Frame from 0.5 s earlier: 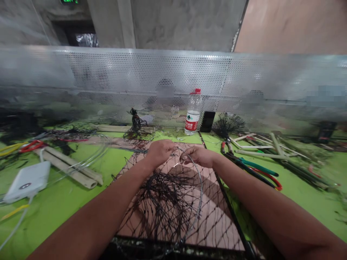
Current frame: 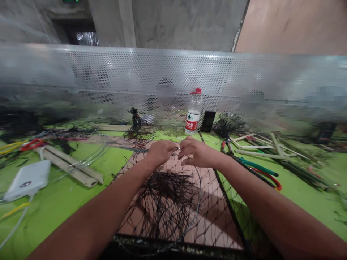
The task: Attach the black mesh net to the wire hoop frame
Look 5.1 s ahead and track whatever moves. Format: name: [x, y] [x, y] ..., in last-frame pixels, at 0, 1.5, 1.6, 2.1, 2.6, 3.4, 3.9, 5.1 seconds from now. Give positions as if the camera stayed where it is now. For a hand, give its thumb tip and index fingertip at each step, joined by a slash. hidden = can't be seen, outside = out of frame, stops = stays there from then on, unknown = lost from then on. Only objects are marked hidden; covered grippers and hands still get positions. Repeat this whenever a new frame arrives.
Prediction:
left hand: [174, 150]/[176, 150] [176, 154]/[177, 143] [178, 153]/[177, 142] [179, 152]/[177, 153] [176, 152]/[174, 151] [179, 153]/[181, 153] [183, 154]/[183, 154] [179, 153]/[180, 152]
right hand: [183, 163]/[180, 159] [178, 154]/[178, 156] [179, 150]/[180, 151] [181, 146]/[181, 147] [183, 142]/[185, 144] [183, 142]/[186, 143] [185, 142]/[190, 142] [187, 153]/[186, 154]

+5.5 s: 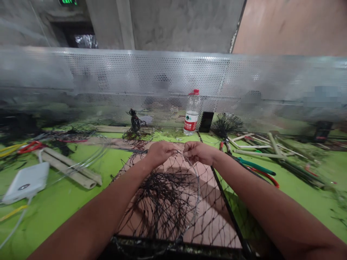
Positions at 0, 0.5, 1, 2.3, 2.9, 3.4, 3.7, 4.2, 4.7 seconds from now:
black mesh net: [163, 198] [163, 197] [165, 195] [165, 194] stops
left hand: [176, 152]/[177, 150] [173, 148]/[173, 147] [173, 150]/[174, 149] [174, 152]/[176, 148] [173, 150]/[176, 142] [183, 159]/[177, 163] [171, 155]/[168, 159] [171, 160]/[170, 163] [176, 149]/[179, 149]
right hand: [185, 156]/[187, 153] [184, 157]/[185, 154] [183, 152]/[182, 151] [178, 155]/[179, 156] [178, 150]/[179, 151] [177, 151]/[178, 152] [179, 152]/[180, 152] [179, 146]/[181, 148] [178, 146]/[180, 148]

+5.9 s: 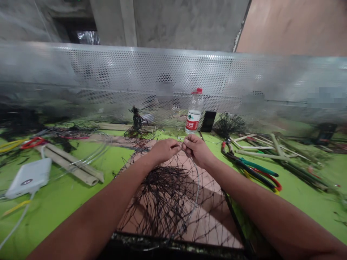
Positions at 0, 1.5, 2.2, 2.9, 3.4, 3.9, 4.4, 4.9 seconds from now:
right hand: [185, 140]/[188, 143] [187, 142]/[188, 143] [181, 150]/[180, 144] [182, 157]/[176, 145] [180, 152]/[182, 152] unknown

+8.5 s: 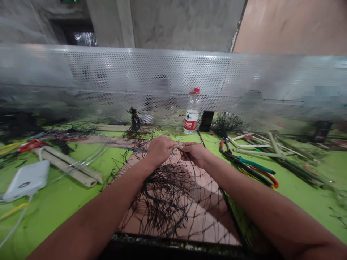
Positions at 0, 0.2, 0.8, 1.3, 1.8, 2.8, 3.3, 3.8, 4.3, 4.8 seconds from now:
black mesh net: [164, 192] [164, 189] [161, 183] [169, 181] [162, 182] [163, 182] [158, 181] [159, 184] stops
silver wire hoop: [152, 193] [151, 189] [138, 184] [140, 187] [148, 190] [147, 189] [144, 189] [145, 196] stops
left hand: [177, 146]/[176, 146] [176, 143]/[174, 143] [168, 138]/[163, 140] [167, 141]/[159, 143] [159, 144]/[156, 148] [161, 158]/[165, 152] [157, 148]/[157, 143] [161, 152]/[163, 146] stops
right hand: [179, 147]/[181, 149] [183, 138]/[185, 144] [212, 129]/[211, 129] [215, 150]/[215, 153] [186, 156]/[182, 151] [212, 141]/[209, 141] [205, 157]/[202, 154] [201, 160]/[200, 152] [211, 155]/[205, 149] [217, 145]/[214, 138]

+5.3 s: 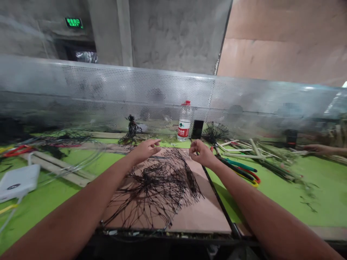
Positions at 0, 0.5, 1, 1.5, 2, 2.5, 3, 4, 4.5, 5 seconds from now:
black mesh net: [157, 183] [157, 185] [158, 185] [155, 184] [156, 184] [163, 187] [169, 196] [170, 196] [171, 196] [170, 192]
silver wire hoop: [141, 192] [144, 193] [144, 194] [139, 193] [140, 197] [153, 201] [166, 213] [171, 209] [171, 210] [166, 208]
left hand: [161, 148]/[160, 140] [162, 143]/[164, 148] [162, 152]/[163, 150] [155, 161]/[151, 160] [157, 151]/[157, 150] [168, 144]/[163, 149] [174, 164]/[175, 160] [171, 154]/[174, 149] [168, 158]/[172, 149] [165, 157]/[169, 143]
right hand: [191, 154]/[191, 148] [185, 162]/[181, 154] [181, 156]/[179, 158] [178, 162]/[179, 164] [175, 166]/[176, 159] [183, 158]/[185, 163] [178, 170]/[179, 169] [176, 172]/[182, 171] [178, 168]/[178, 166] [190, 153]/[185, 152]

